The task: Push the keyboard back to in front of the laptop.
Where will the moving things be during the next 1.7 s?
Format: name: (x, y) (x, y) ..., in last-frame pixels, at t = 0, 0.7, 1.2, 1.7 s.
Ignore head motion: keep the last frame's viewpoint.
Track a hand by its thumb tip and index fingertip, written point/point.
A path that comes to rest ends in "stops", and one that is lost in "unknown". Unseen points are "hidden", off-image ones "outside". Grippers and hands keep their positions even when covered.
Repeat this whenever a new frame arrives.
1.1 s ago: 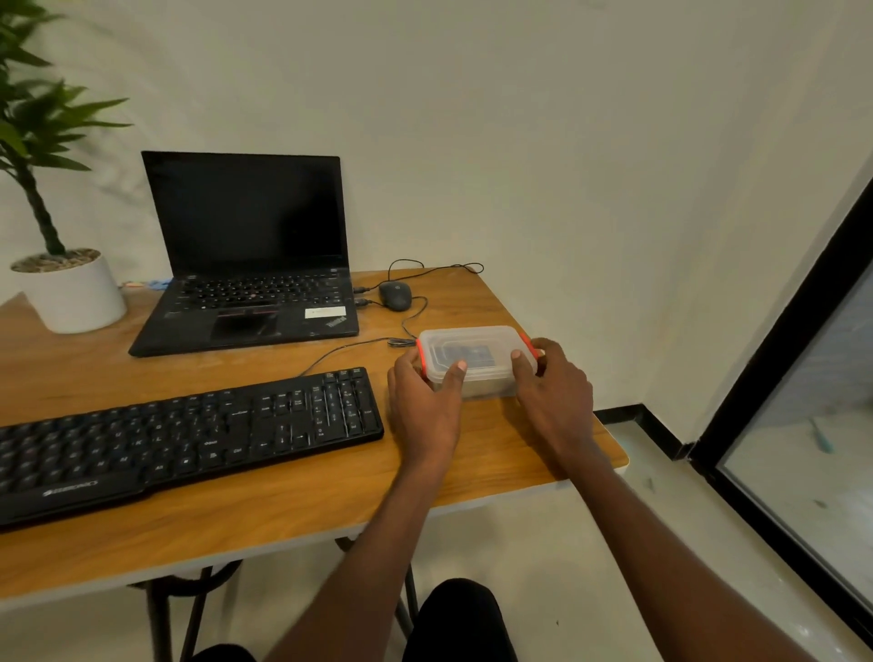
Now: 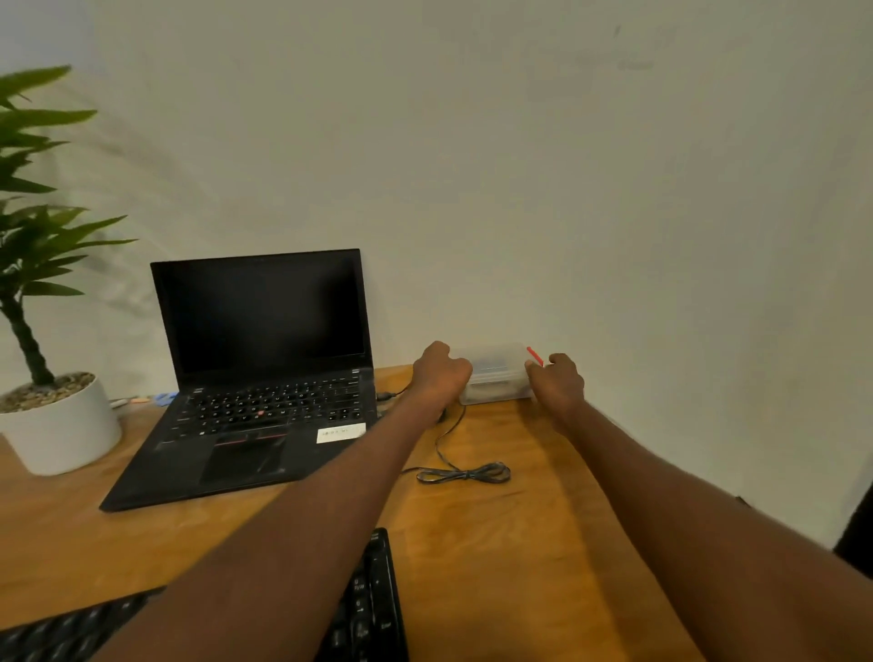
clear plastic box with red clips: (496, 374) (469, 405) stops
black wired keyboard: (130, 631) (149, 634) (199, 606) (283, 512)
left hand: (460, 370)/(449, 356) outside/(90, 657) outside (32, 592)/outside
right hand: (532, 364)/(548, 362) (318, 604)/(336, 554) (344, 623)/(369, 558) (396, 519)/(412, 484)

